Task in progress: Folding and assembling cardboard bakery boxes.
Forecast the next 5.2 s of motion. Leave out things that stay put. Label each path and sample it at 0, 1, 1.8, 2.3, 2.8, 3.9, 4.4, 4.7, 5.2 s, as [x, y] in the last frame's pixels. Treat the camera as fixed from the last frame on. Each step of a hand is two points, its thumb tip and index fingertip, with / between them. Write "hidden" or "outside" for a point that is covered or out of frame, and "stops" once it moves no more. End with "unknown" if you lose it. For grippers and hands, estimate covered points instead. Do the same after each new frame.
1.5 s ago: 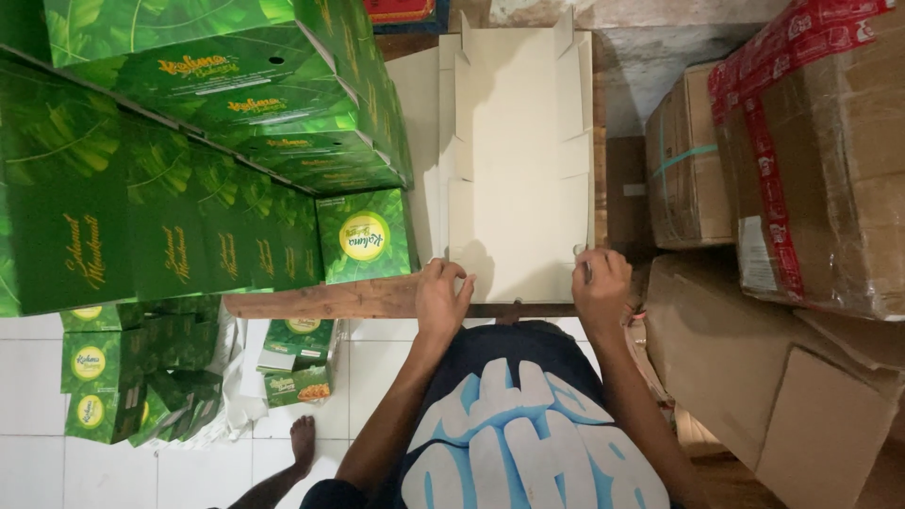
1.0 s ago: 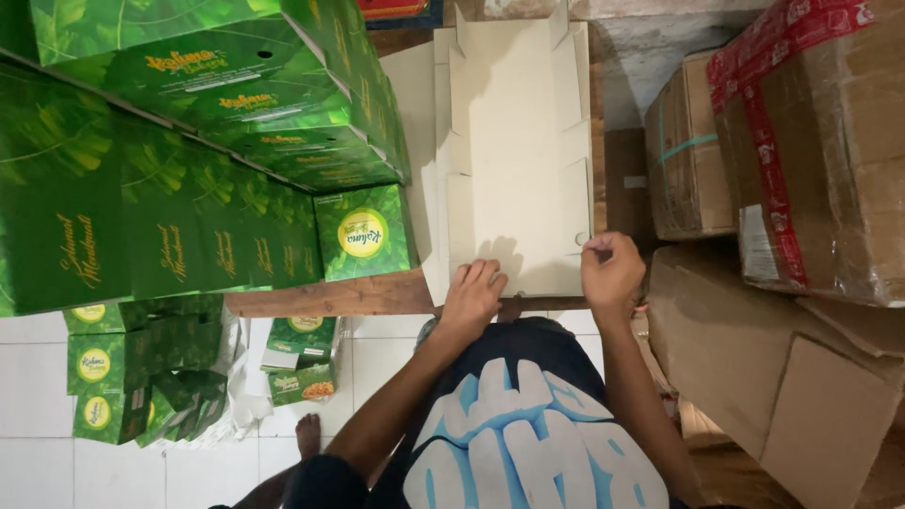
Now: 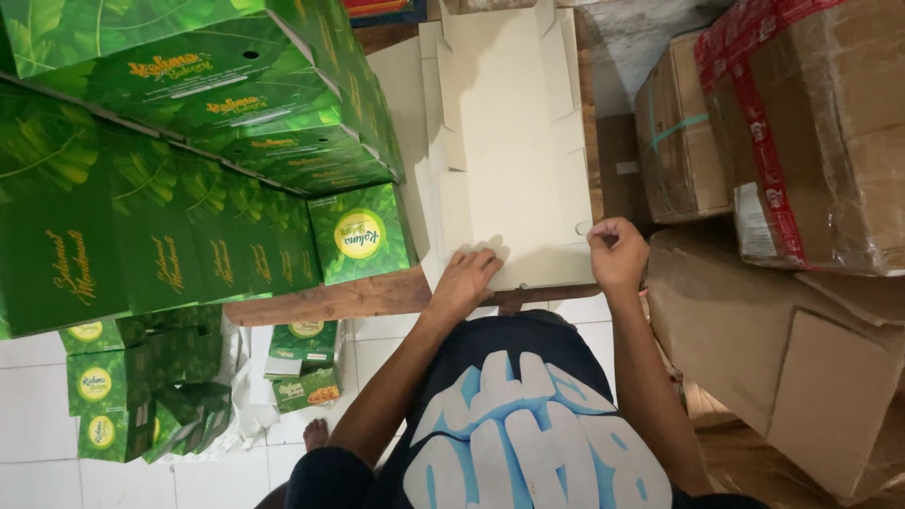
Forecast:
cardboard bakery box blank, cream inside and green outside: [513, 153] [517, 148] [517, 149] [516, 152] [524, 137] [515, 155] [513, 169] [518, 165] [518, 163]
left hand: [487, 294]/[499, 262] [490, 279]/[497, 269] [494, 303]/[488, 282] [498, 288]/[495, 244] [503, 274]/[503, 203] [464, 252]/[465, 221] [466, 258]/[455, 227] [457, 240]/[464, 242] [457, 244]/[456, 245]
right hand: [595, 234]/[597, 232] [536, 282]/[537, 259] [540, 256]/[538, 251] [552, 242]/[547, 235] [564, 199]/[559, 192] [545, 276]/[540, 263] [469, 300]/[478, 260] [479, 282]/[487, 279] [515, 262]/[524, 268]

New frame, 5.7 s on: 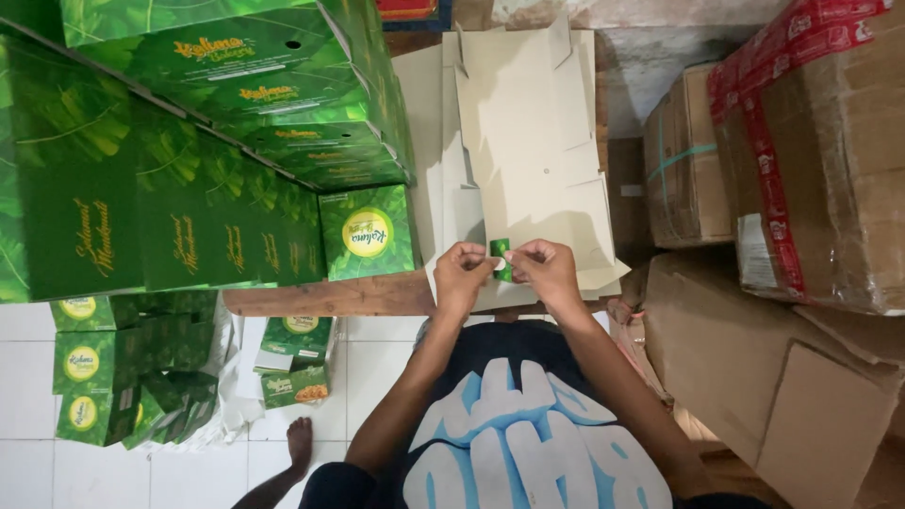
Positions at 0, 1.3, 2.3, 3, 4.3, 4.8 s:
cardboard bakery box blank, cream inside and green outside: [537, 170] [542, 177] [534, 173] [531, 178] stops
left hand: [497, 261]/[485, 253] [495, 256]/[485, 253] [507, 266]/[484, 255] [494, 274]/[485, 264] [567, 282]/[566, 276] [574, 275]/[573, 269]
right hand: [509, 254]/[512, 257] [505, 262]/[506, 260] [507, 263]/[505, 257] [498, 269]/[497, 268] [572, 261]/[567, 261] [575, 257]/[571, 265]

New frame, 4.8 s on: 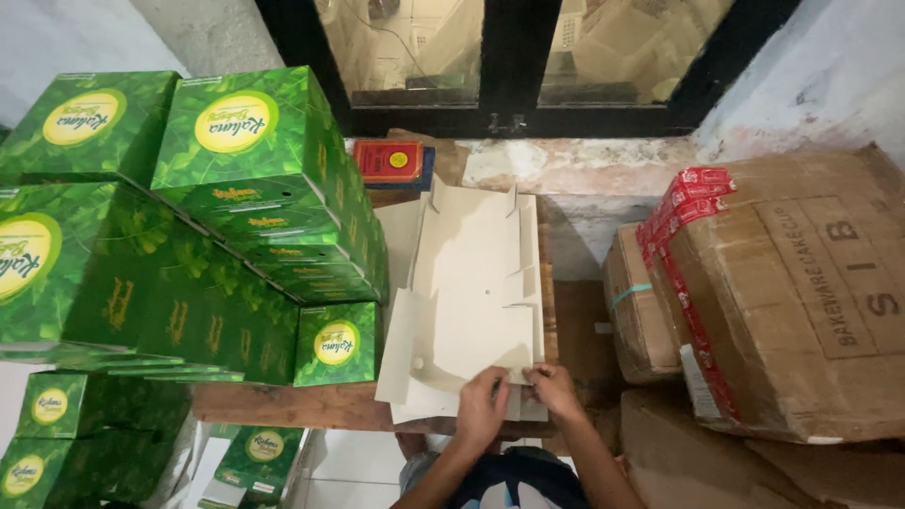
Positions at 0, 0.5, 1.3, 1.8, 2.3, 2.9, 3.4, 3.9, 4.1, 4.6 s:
cardboard bakery box blank, cream inside and green outside: [474, 297] [476, 302] [474, 300] [470, 298] [471, 297] [471, 295] [476, 319] [472, 312] stops
left hand: [506, 380]/[506, 375] [517, 373]/[506, 379] [517, 373]/[510, 371] [511, 375]/[506, 372] [508, 372]/[504, 368] [509, 363]/[508, 362] [515, 367]/[512, 385] [511, 326]/[506, 324] [507, 326]/[502, 330] [497, 351]/[499, 356]
right hand: [524, 369]/[522, 377] [518, 378]/[516, 384] [515, 376]/[521, 387] [511, 378]/[516, 381] [512, 372]/[514, 380] [510, 367]/[521, 376] [516, 334]/[533, 327] [509, 349]/[513, 332] [508, 353]/[507, 330] [510, 305]/[519, 299]

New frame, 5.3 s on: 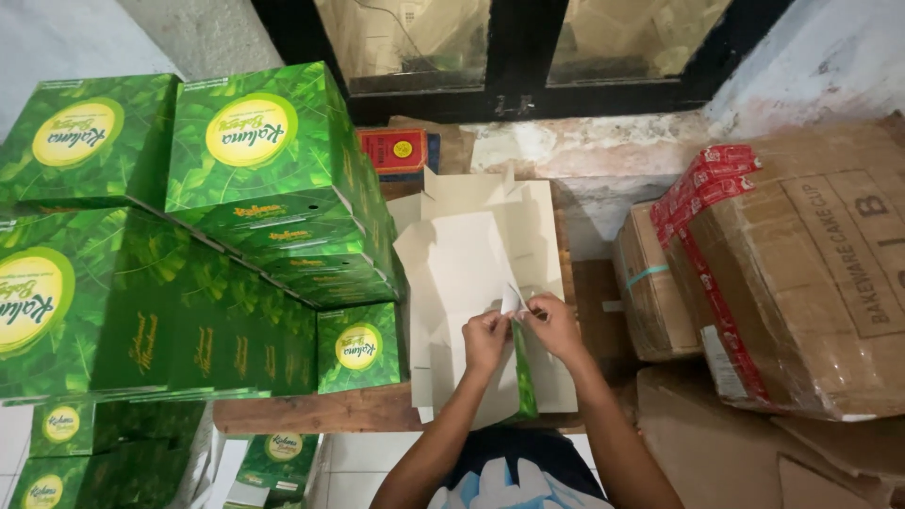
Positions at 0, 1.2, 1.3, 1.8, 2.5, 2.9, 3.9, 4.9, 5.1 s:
cardboard bakery box blank, cream inside and green outside: [474, 311] [477, 314] [477, 317] [478, 325] [479, 326] [492, 330] [490, 323] [509, 311] [510, 310]
left hand: [509, 313]/[510, 320] [511, 321]/[512, 323] [514, 323]/[516, 326] [515, 323]/[522, 319] [511, 328]/[509, 308] [514, 330]/[518, 322] [445, 317]/[434, 302] [444, 298]/[437, 306] [436, 294]/[433, 295]
right hand: [523, 315]/[529, 311] [524, 317]/[527, 315] [527, 319]/[528, 316] [534, 326]/[535, 322] [527, 337]/[522, 331] [520, 336]/[521, 331] [467, 342]/[473, 334] [452, 342]/[459, 329] [456, 342]/[461, 333]

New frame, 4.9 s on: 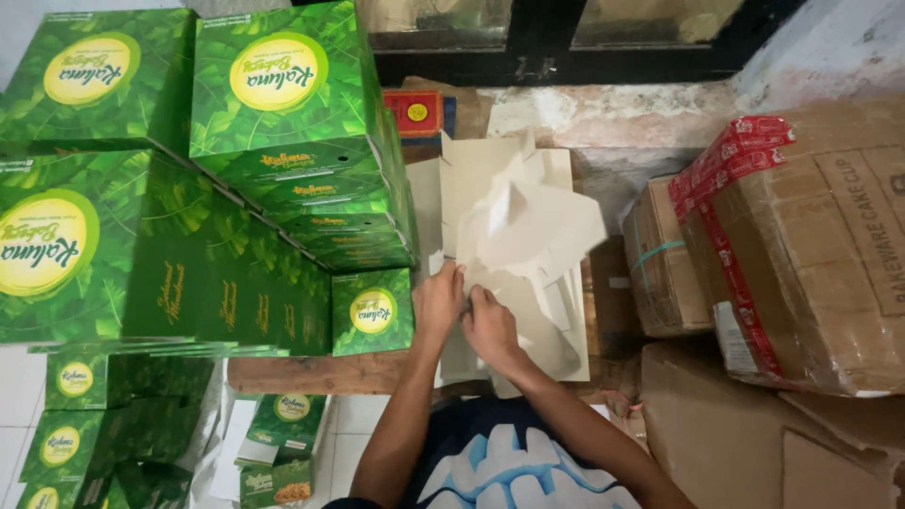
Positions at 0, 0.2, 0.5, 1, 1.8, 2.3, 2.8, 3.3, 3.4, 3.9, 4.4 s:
left hand: [461, 267]/[453, 276] [453, 264]/[449, 265] [453, 272]/[454, 267] [467, 287]/[468, 271] [473, 288]/[466, 274] [478, 291]/[472, 275] [476, 290]/[473, 278] [474, 297]/[485, 279] [479, 307]/[492, 286] [485, 316]/[494, 278] [511, 299]/[484, 251]
right hand: [467, 313]/[475, 300] [471, 313]/[477, 304] [487, 293]/[494, 300] [495, 290]/[496, 284] [492, 287]/[493, 290] [493, 285]/[495, 284] [494, 283]/[495, 282] [496, 282]/[494, 280] [496, 279]/[496, 275] [500, 279]/[500, 279] [503, 316]/[494, 309]

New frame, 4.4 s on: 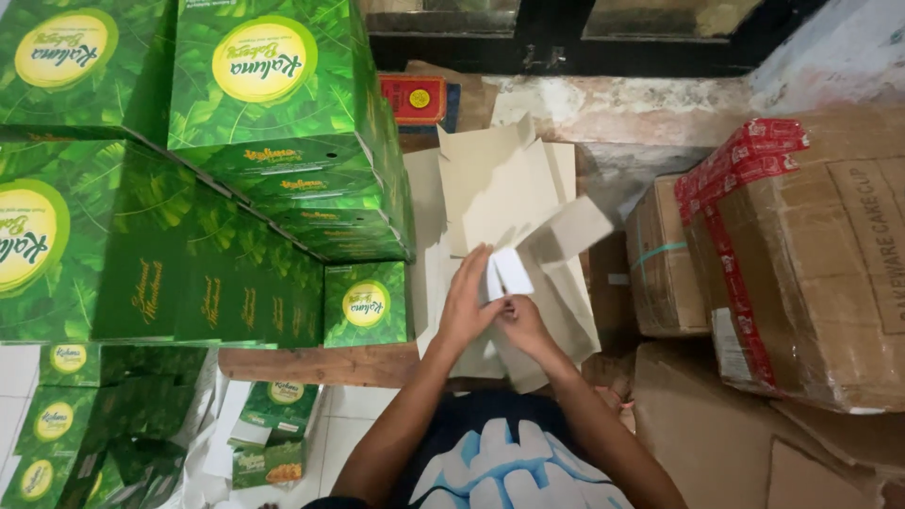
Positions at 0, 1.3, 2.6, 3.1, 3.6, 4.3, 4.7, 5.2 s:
cardboard bakery box blank, cream inside and green outside: [534, 290] [530, 304] [528, 313] [527, 315] [508, 316] [520, 310] [512, 310] [503, 307]
left hand: [509, 300]/[484, 250] [485, 293]/[481, 286] [482, 300]/[479, 287] [478, 303]/[472, 294] [465, 287]/[457, 281] [569, 313]/[548, 285] [532, 296]/[535, 284] [539, 303]/[536, 299]
right hand: [501, 314]/[492, 306] [494, 293]/[497, 295] [491, 294]/[490, 289] [486, 291]/[483, 285] [494, 307]/[491, 296] [554, 313]/[560, 306] [568, 285]/[573, 280] [552, 290]/[553, 283]

